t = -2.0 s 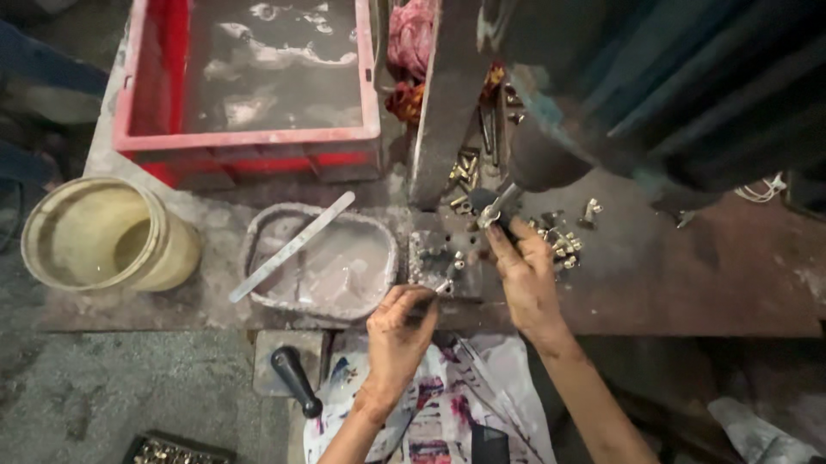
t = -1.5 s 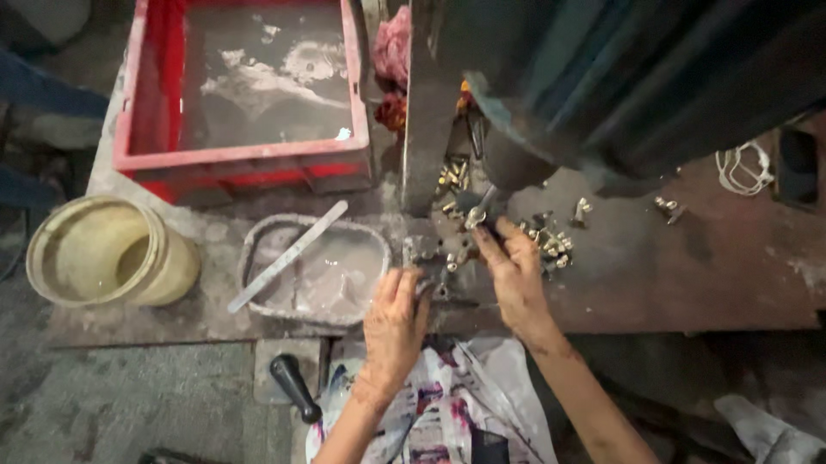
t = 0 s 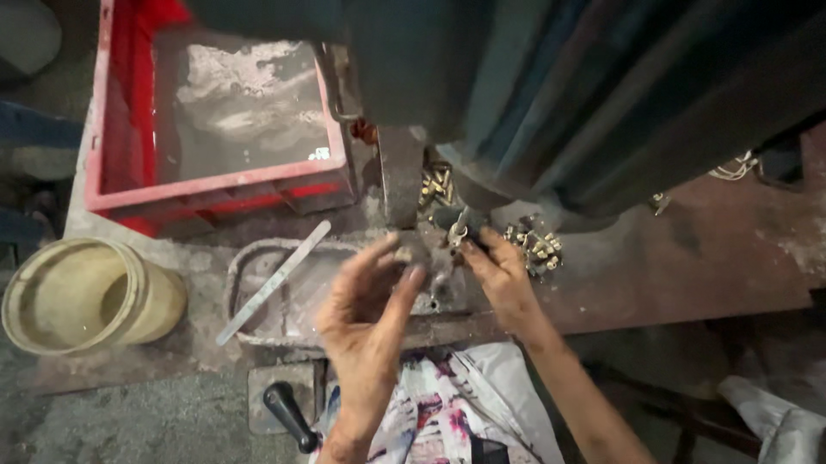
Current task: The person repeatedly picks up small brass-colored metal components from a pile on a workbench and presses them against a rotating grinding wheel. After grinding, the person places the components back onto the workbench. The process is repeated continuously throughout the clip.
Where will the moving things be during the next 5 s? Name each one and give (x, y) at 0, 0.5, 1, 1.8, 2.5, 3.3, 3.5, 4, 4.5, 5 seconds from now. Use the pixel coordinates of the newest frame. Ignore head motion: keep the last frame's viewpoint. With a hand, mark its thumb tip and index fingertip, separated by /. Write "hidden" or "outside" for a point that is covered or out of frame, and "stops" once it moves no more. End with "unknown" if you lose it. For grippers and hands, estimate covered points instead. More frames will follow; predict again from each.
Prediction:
black rubber grip pad: (457, 223) (454, 267) hidden hidden (393, 342) (456, 268) (440, 271) (462, 245) (445, 227) (448, 218)
small brass valve: (457, 232) (441, 271) (231, 67) hidden hidden hidden hidden hidden hidden hidden
small brass valve: (408, 255) (401, 279) (330, 275) hidden hidden (390, 304) (395, 314) (455, 234) (445, 228) (448, 225)
left hand: (409, 294)/(388, 258) (411, 279)/(406, 254) (334, 281)/(330, 256) (381, 334)/(382, 313) (360, 297)/(392, 325) (391, 322)/(392, 305) (412, 323)/(401, 301) (441, 251)/(420, 221) (491, 313)/(479, 275) (473, 337)/(482, 321)
right hand: (466, 249)/(453, 238) (455, 289)/(452, 273) (481, 263)/(486, 255) (791, 100)/(812, 111) (430, 393)/(418, 370) (465, 285)/(459, 274) (439, 295)/(444, 268) (455, 252)/(451, 239) (460, 243)/(445, 237) (465, 239)/(444, 234)

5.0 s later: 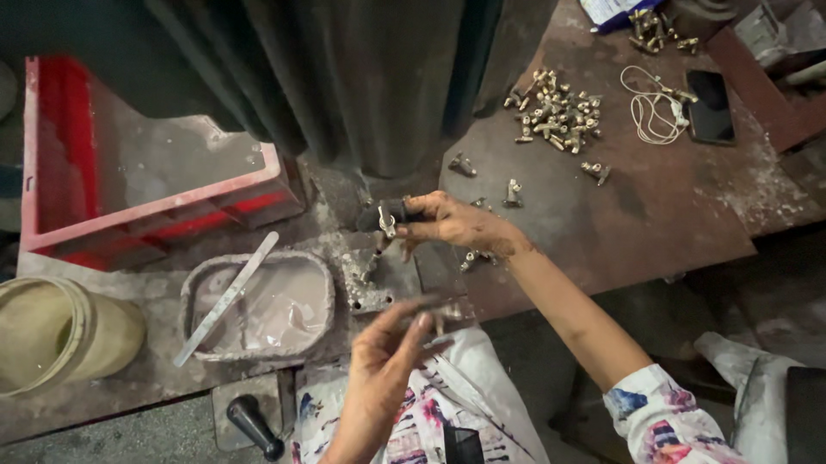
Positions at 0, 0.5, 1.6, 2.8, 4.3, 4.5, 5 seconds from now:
black rubber grip pad: (385, 215) (407, 218) (396, 220) (386, 220) (393, 230) stops
small brass valve: hidden hidden hidden (291, 314) hidden (352, 287) (337, 303)
left hand: (422, 331)/(432, 314) (379, 295)/(374, 265) (481, 208)/(483, 201) (303, 337)/(308, 315) (361, 293)/(359, 262) (355, 301)/(349, 284) (343, 310)/(329, 282)
right hand: (402, 234)/(384, 232) (401, 237)/(388, 237) (383, 235)/(383, 228) (386, 243)/(374, 242) (393, 243)/(381, 237) stops

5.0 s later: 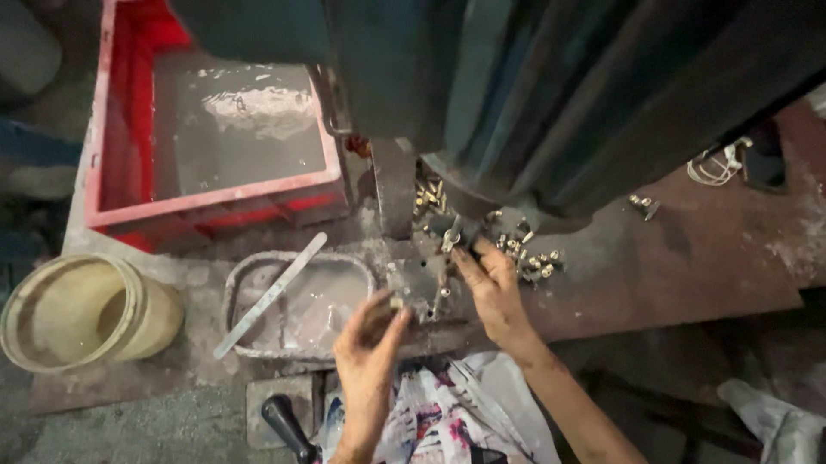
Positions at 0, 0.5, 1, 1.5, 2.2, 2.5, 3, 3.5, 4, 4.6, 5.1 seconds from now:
black rubber grip pad: (452, 232) (453, 242) (450, 278) (458, 247) (457, 250) (459, 232) (458, 235) (465, 226) (450, 227) stops
small brass valve: (449, 240) (449, 251) (250, 126) hidden hidden hidden hidden hidden hidden hidden hidden
small brass valve: (400, 304) (413, 256) (288, 272) (448, 243) (440, 248) (438, 247) (443, 232) (453, 229) (447, 235) stops
small brass valve: hidden hidden hidden hidden hidden hidden hidden hidden (328, 322) (412, 335) (409, 320)
left hand: (407, 312)/(393, 282) (409, 282)/(414, 250) (318, 289)/(311, 265) (447, 259)/(440, 230) (526, 218)/(531, 206) (457, 304)/(459, 282) (542, 245)/(547, 231) (375, 338)/(377, 323) (340, 323)/(343, 311) (423, 336)/(419, 319) (428, 290)/(413, 265)
right hand: (459, 249)/(445, 237) (459, 270)/(457, 255) (462, 302)/(451, 290) (452, 265)/(445, 253) (449, 256)/(442, 238) (451, 250)/(444, 241) (447, 250)/(458, 235) (451, 247)/(439, 237) stops

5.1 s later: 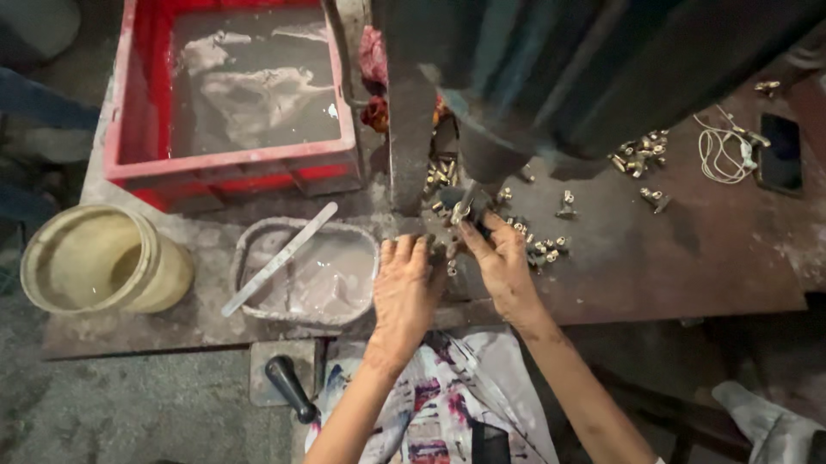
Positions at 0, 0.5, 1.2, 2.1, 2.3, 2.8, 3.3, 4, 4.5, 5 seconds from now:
small brass valve: (418, 295) (416, 280) (428, 290) (427, 303) (421, 296) (425, 260) (464, 235) (437, 201) (460, 167) (444, 174)
left hand: (438, 266)/(425, 241) (423, 291)/(417, 275) (430, 304)/(416, 279) (432, 314)/(416, 287) (427, 309)/(413, 280) (430, 274)/(416, 245) (467, 251)/(452, 216) (451, 219)/(425, 183) (469, 178)/(462, 158) (446, 178)/(435, 162)
right hand: (461, 230)/(451, 220) (463, 227)/(452, 217) (465, 222)/(453, 213) (463, 223)/(452, 214) (464, 226)/(452, 217) (463, 229)/(451, 218) (471, 232)/(461, 212) (467, 224)/(457, 216) (468, 225)/(464, 210) (472, 219)/(464, 207)

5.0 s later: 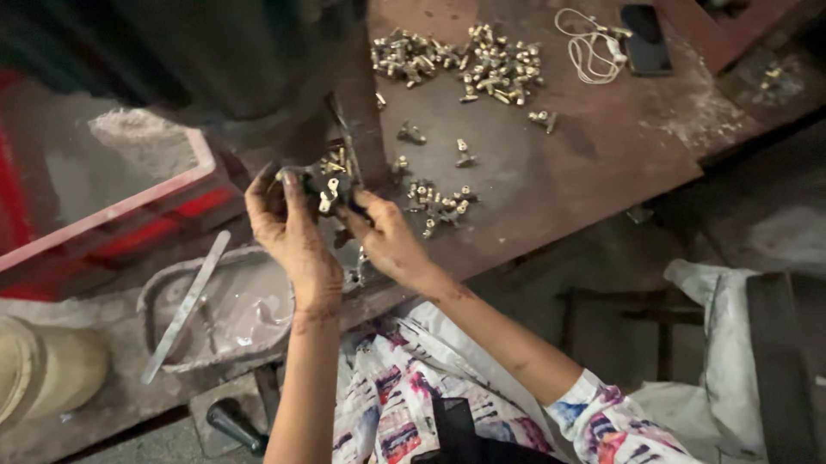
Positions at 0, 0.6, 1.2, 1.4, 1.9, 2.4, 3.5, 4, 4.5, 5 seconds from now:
black rubber grip pad: (341, 196) (329, 193) (337, 194) (345, 200) (350, 199) (354, 204) (368, 238) (357, 216) (345, 209) (331, 194)
small brass valve: (328, 195) (315, 198) (323, 199) (332, 204) (337, 201) (341, 209) (347, 247) hidden hidden hidden
small brass valve: (287, 177) (275, 184) (270, 214) (283, 232) (296, 246) (220, 241) hidden (336, 211) (329, 215) (331, 202)
small brass valve: hidden hidden hidden hidden hidden hidden hidden hidden (451, 169) (399, 260)
left hand: (287, 180)/(274, 168) (275, 185)/(259, 176) (268, 215)/(257, 204) (286, 239)/(269, 222) (297, 257)/(284, 242) (237, 245)/(190, 232) (340, 275)/(325, 250) (376, 284)/(384, 266) (464, 173)/(454, 173) (389, 279)/(380, 248)
right hand: (340, 210)/(332, 200) (332, 214)/(336, 189) (334, 213)/(327, 202) (339, 217)/(332, 210) (344, 216)/(337, 216) (351, 222)/(344, 225) (376, 253)/(376, 228) (340, 219)/(335, 217) (339, 232)/(341, 219) (347, 212)/(330, 211)

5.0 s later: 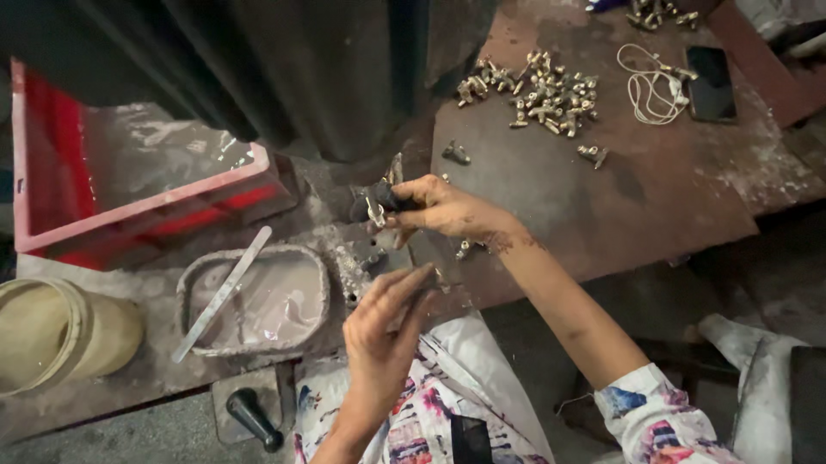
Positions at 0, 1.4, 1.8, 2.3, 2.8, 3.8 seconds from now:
black rubber grip pad: (376, 202) (382, 222) (381, 213) (378, 216) (380, 213) (378, 206)
small brass valve: (432, 278) hidden (287, 308) (337, 312) (363, 305) (348, 299)
left hand: (420, 295)/(416, 263) (401, 344)/(406, 325) (295, 333)/(302, 315) (344, 321)/(336, 307) (374, 304)/(367, 290) (349, 312)/(336, 285)

